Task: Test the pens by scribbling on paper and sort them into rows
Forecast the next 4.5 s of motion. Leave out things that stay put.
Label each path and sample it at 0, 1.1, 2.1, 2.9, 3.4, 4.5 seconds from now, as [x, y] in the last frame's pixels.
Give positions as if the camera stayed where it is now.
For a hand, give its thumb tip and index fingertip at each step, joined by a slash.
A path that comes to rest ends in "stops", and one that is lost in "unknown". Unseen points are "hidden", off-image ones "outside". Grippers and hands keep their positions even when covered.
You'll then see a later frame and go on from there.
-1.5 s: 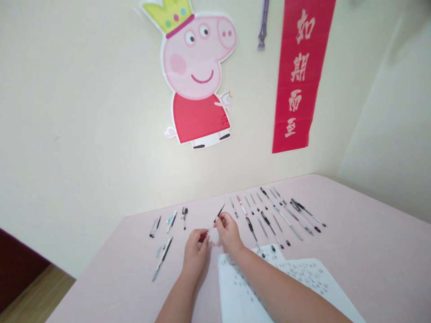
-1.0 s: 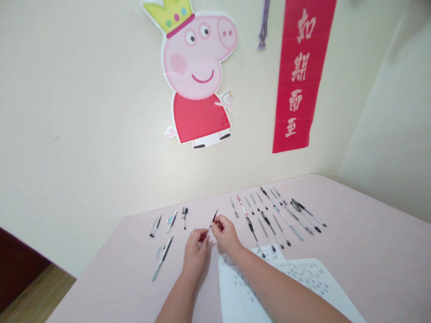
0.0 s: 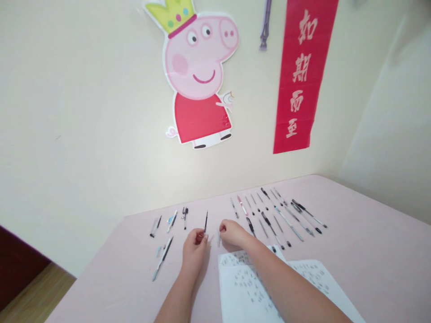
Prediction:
right hand: [224, 234]/[220, 233] [218, 214]/[219, 212] [217, 212]/[219, 211] [220, 213]/[218, 217] [215, 234]/[213, 235] [223, 207]/[223, 205]

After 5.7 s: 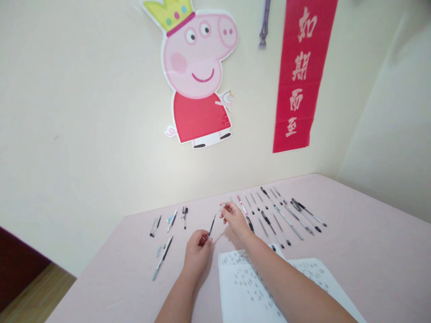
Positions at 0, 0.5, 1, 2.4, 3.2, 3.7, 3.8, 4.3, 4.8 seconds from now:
clear gel pen with black refill: [212, 226] [213, 227] [213, 226] [217, 235] stops
right hand: [220, 209]/[221, 207] [219, 212]/[218, 210] [218, 213]/[217, 211] [223, 233]/[224, 233] [231, 230]/[229, 231] [229, 228]/[234, 239] [229, 229]/[233, 238] [229, 228]/[235, 240] [230, 229]/[232, 237]

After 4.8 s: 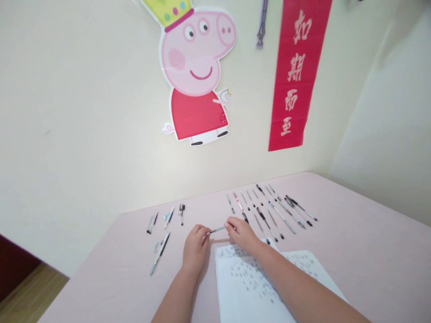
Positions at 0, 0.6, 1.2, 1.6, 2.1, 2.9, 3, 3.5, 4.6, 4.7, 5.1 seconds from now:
clear gel pen with black refill: [215, 231] [215, 231] [215, 231] [216, 231] [216, 231] [218, 228] [218, 227] [214, 224] [227, 222] [227, 223] [242, 218]
left hand: [208, 235]/[213, 233] [211, 237]/[214, 233] [212, 237]/[215, 234] [213, 237]/[215, 234] [213, 237]/[216, 234] [212, 234]/[216, 232] [212, 234]/[217, 232] [212, 235]/[213, 231] [217, 235]/[220, 238] [217, 235]/[220, 240] [226, 249]/[224, 245]
right hand: [227, 224]/[229, 232] [224, 223]/[219, 219] [224, 223]/[220, 219] [224, 221]/[223, 224] [224, 221]/[222, 224] [225, 219]/[222, 221] [225, 219]/[223, 220] [226, 219]/[223, 212] [230, 224]/[226, 216] [232, 221]/[228, 215] [235, 219]/[233, 219]

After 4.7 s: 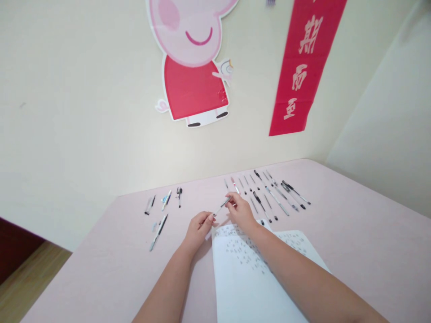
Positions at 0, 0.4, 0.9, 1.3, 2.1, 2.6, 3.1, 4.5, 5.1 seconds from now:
clear gel pen with black refill: [223, 205] [239, 201] [245, 219] [248, 237] [247, 245] stops
left hand: [213, 216]/[216, 221] [221, 229]/[220, 225] [223, 238]/[225, 226] [224, 243]/[226, 226] [226, 258]/[227, 222] [227, 258]/[227, 222] unknown
right hand: [228, 204]/[224, 197] [231, 201]/[230, 201] [227, 227]/[228, 233] [234, 249]/[234, 248] [238, 256]/[236, 259] [239, 256]/[236, 260] [239, 258]/[236, 261] [241, 259]/[239, 262] [243, 259]/[240, 262]

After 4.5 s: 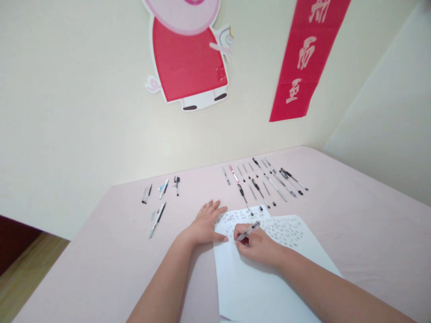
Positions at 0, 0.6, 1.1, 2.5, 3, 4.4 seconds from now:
clear gel pen with black refill: [248, 231] [249, 230] [248, 230] [253, 220] [252, 222] [241, 215]
right hand: [241, 243]/[238, 245] [242, 243]/[240, 246] [244, 243]/[240, 247] [244, 213]/[239, 200] [249, 221]/[238, 200] [248, 217]/[240, 198]

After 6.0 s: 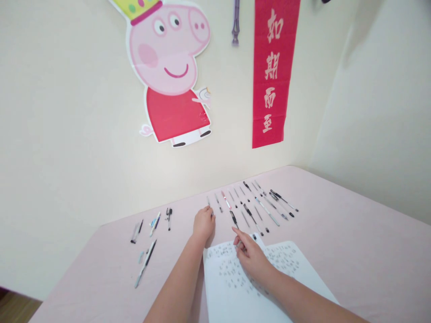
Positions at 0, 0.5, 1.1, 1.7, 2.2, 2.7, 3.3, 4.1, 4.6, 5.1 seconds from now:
clear pen with black grip: [168, 218] [168, 218] [168, 218] [168, 218] [169, 214] [176, 214] [197, 222] [198, 225] [195, 223] [189, 228]
left hand: [213, 216]/[215, 212] [212, 216]/[215, 209] [213, 215]/[213, 208] [192, 222]/[196, 216] [176, 216]/[174, 211] [178, 220]/[180, 214] [193, 231]/[199, 220] [194, 232]/[198, 226] [194, 227]/[190, 222] [190, 227]/[184, 223]
right hand: [240, 250]/[231, 230] [240, 251]/[231, 230] [240, 251]/[230, 231] [237, 250]/[228, 249] stops

